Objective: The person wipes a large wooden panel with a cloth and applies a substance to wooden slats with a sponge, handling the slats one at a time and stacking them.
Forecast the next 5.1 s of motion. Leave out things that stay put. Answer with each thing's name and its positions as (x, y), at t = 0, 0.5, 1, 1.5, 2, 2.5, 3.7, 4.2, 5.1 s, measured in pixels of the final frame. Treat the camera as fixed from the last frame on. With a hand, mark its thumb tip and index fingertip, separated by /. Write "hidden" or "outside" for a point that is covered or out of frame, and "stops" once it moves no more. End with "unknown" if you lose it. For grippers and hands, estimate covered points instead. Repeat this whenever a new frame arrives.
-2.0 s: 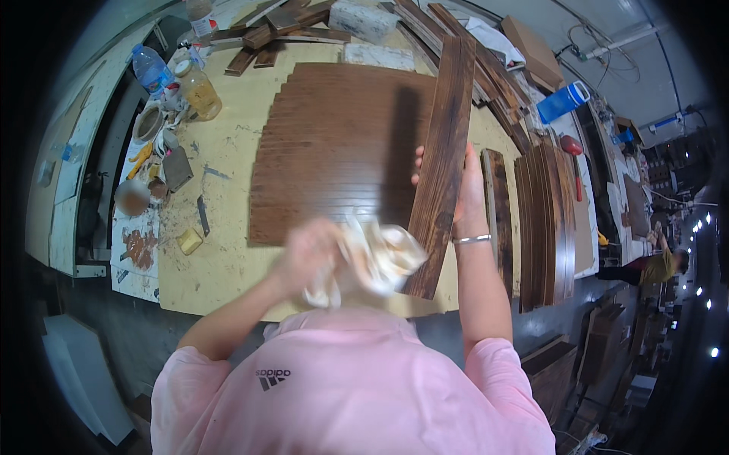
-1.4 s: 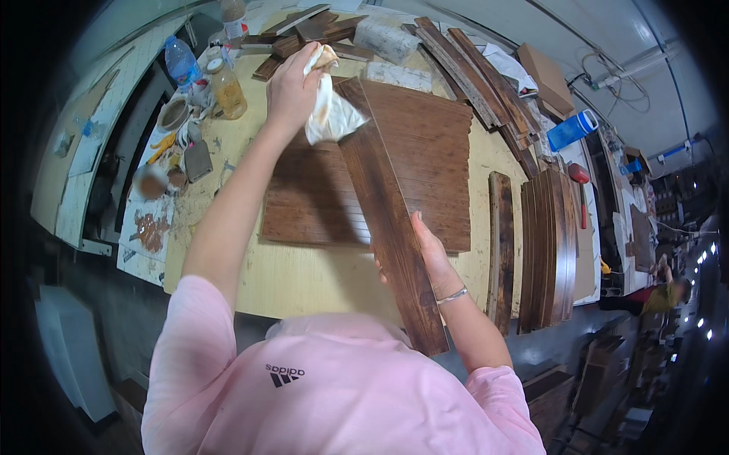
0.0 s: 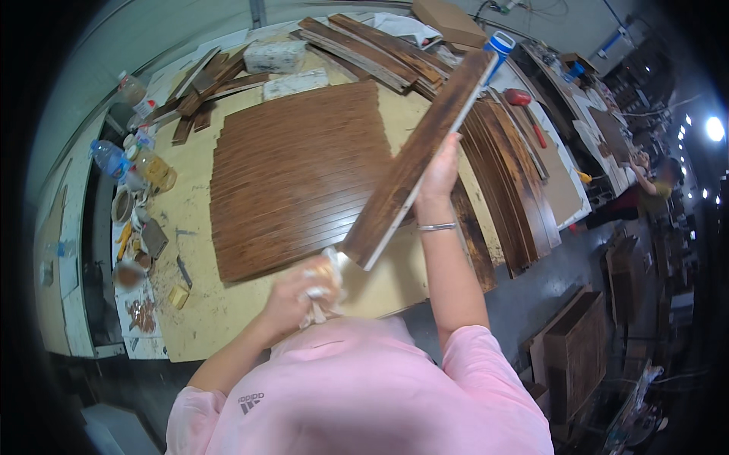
stained white cloth: (325, 284) (348, 208) (330, 257) (318, 230) (242, 137) (242, 226) (226, 231) (192, 203) (187, 206)
dark stained wooden slat: (421, 154) (398, 161) (401, 156) (393, 154) (325, 212) (416, 201) (458, 206) stops
dark stained wooden slat: hidden hidden hidden hidden hidden (314, 254) (329, 247) (312, 258) (290, 230)
yellow sponge: (178, 297) (178, 297) (178, 297) (178, 297) (178, 297) (178, 297) (178, 297) (178, 284) (179, 256)
left hand: (310, 290)/(326, 277) (337, 243)/(344, 222) (344, 241)/(348, 216) (317, 227)/(316, 193) (238, 118)/(238, 101) (223, 208)/(222, 196) (195, 215)/(188, 206) (172, 205)/(166, 197) (194, 264)/(176, 252)
right hand: (458, 135)/(423, 133) (426, 137)/(385, 135) (448, 129)/(390, 122) (431, 127)/(375, 127) (372, 218)/(342, 245) (444, 207)/(406, 224) (340, 253)/(339, 242) (343, 261)/(343, 246) (328, 243)/(328, 256)

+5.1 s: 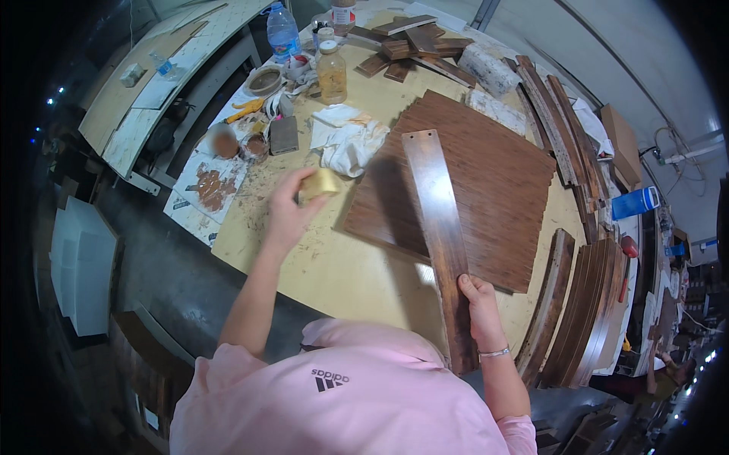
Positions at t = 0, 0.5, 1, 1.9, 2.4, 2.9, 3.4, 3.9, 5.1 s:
dark stained wooden slat: (444, 245) (448, 250) (480, 232) (526, 222) (473, 237) (507, 218) (493, 239) (486, 248) (477, 257)
yellow sponge: (319, 183) (411, 205) (459, 243) (444, 252) (492, 186) (460, 272) (440, 283) (422, 288) (417, 293)
left hand: (322, 198)/(313, 174) (410, 219)/(407, 190) (448, 253)/(453, 228) (433, 265)/(444, 236) (476, 193)/(490, 168) (449, 275)/(456, 252) (434, 288)/(437, 269) (417, 297)/(419, 274) (411, 303)/(415, 283)
right hand: (460, 275)/(448, 283) (466, 291)/(456, 299) (487, 260)/(473, 266) (512, 236)/(514, 219) (466, 271)/(465, 251) (485, 247)/(490, 224) (495, 234)/(487, 232) (486, 244)/(488, 233) (502, 246)/(486, 244)

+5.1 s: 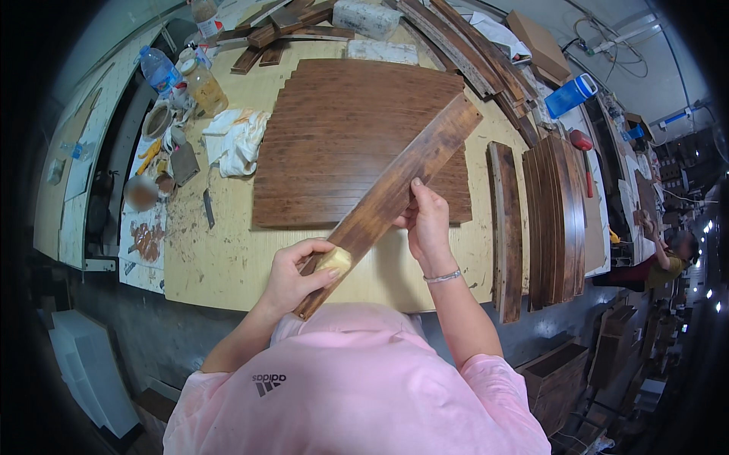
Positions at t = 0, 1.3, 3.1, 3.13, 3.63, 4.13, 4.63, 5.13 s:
dark stained wooden slat: (387, 202) (384, 211) (397, 213) (396, 214) (379, 216) (374, 201) (382, 192) (377, 192)
yellow sponge: (334, 263) (332, 266) (338, 249) (329, 245) (205, 238) stops
left hand: (335, 274)/(334, 252) (333, 275)/(335, 255) (334, 254)/(339, 236) (328, 248)/(332, 230) (211, 241)/(198, 230) (316, 283)/(307, 246) stops
right hand: (415, 181)/(399, 185) (397, 214)/(395, 192) (413, 190)/(411, 185) (416, 189)/(412, 184) (404, 192)/(402, 201) (383, 194)/(381, 193) (393, 196)/(382, 197) (390, 191)/(380, 195)

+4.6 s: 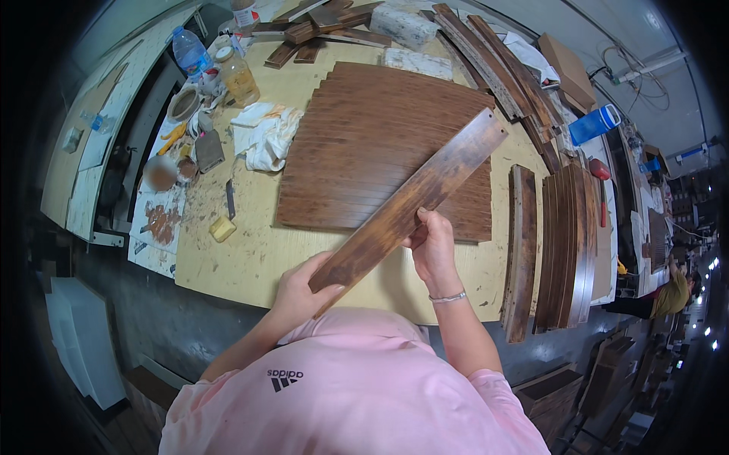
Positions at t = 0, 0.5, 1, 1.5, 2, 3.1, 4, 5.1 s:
dark stained wooden slat: (410, 205) (405, 204) (417, 209) (422, 207) (423, 210) (425, 156) (350, 164) (335, 176)
left hand: (341, 289)/(332, 256) (336, 287)/(329, 255) (311, 247)/(317, 238) (312, 238)/(314, 213) (322, 255)/(324, 228) (360, 267)/(362, 245) (361, 174)/(352, 156) (348, 157)/(339, 138)
right hand: (421, 210)/(410, 210) (418, 205)/(407, 207) (452, 194)/(443, 192) (467, 197)/(462, 187) (459, 202)/(462, 190) (429, 172)/(398, 176) (366, 211)/(342, 224) (356, 216)/(333, 227)

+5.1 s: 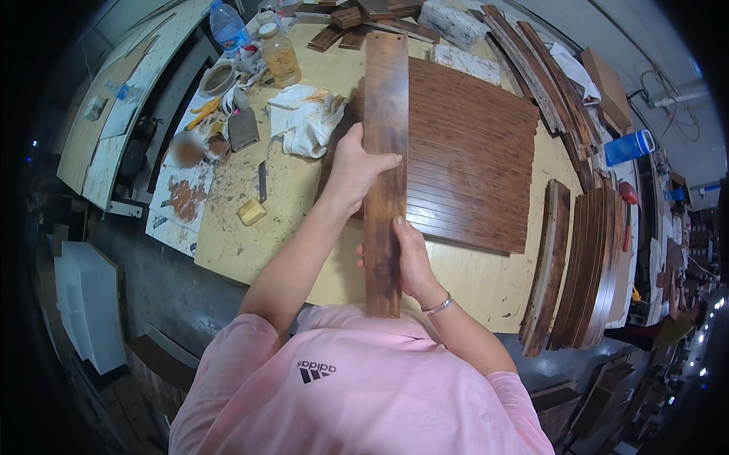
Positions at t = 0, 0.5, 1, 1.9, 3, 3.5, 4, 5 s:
dark stained wooden slat: (385, 173) (389, 173) (429, 136) (353, 6) outside stops
yellow sponge: (252, 212) (252, 212) (252, 212) (252, 212) (252, 212) (252, 212) (249, 212) (281, 195)
left hand: (399, 154)/(389, 133) (376, 145)/(379, 148) (371, 239)/(381, 238) (324, 41)/(329, 44) (316, 90)/(317, 95) (254, 184)/(254, 180) (253, 221)/(248, 206) (282, 200)/(276, 188)
right hand: (398, 216)/(372, 223) (404, 211)/(376, 217) (425, 157)/(403, 161) (413, 166)/(428, 145) (414, 166)/(427, 145) (455, 248)/(463, 238) (445, 243)/(459, 232) (434, 247)/(443, 235)

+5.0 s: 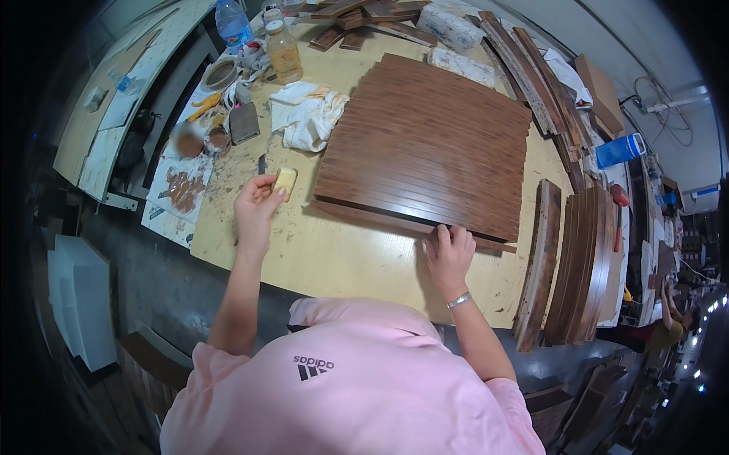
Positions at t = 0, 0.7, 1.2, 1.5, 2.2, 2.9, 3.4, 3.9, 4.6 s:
dark stained wooden slat: (412, 227) (437, 225) (430, 238) (433, 233) (496, 166) (460, 192) (427, 239) stops
yellow sponge: (284, 182) (328, 162) (352, 114) (406, 236) (423, 291) (400, 178) (382, 137) (369, 135) (382, 146)
left hand: (282, 190)/(277, 179) (328, 179)/(316, 148) (354, 135)/(347, 104) (396, 249)/(402, 223) (406, 299)/(428, 279) (384, 193)/(389, 160) (369, 154)/(372, 119) (353, 147)/(371, 116) (362, 156)/(383, 130)
right hand: (430, 241)/(438, 229) (451, 247)/(441, 257) (447, 266)/(443, 278) (450, 263)/(446, 274) (511, 152)/(496, 151) (472, 205)/(461, 214) (448, 261)/(447, 274) (446, 267)/(450, 278) (448, 268)/(454, 281)

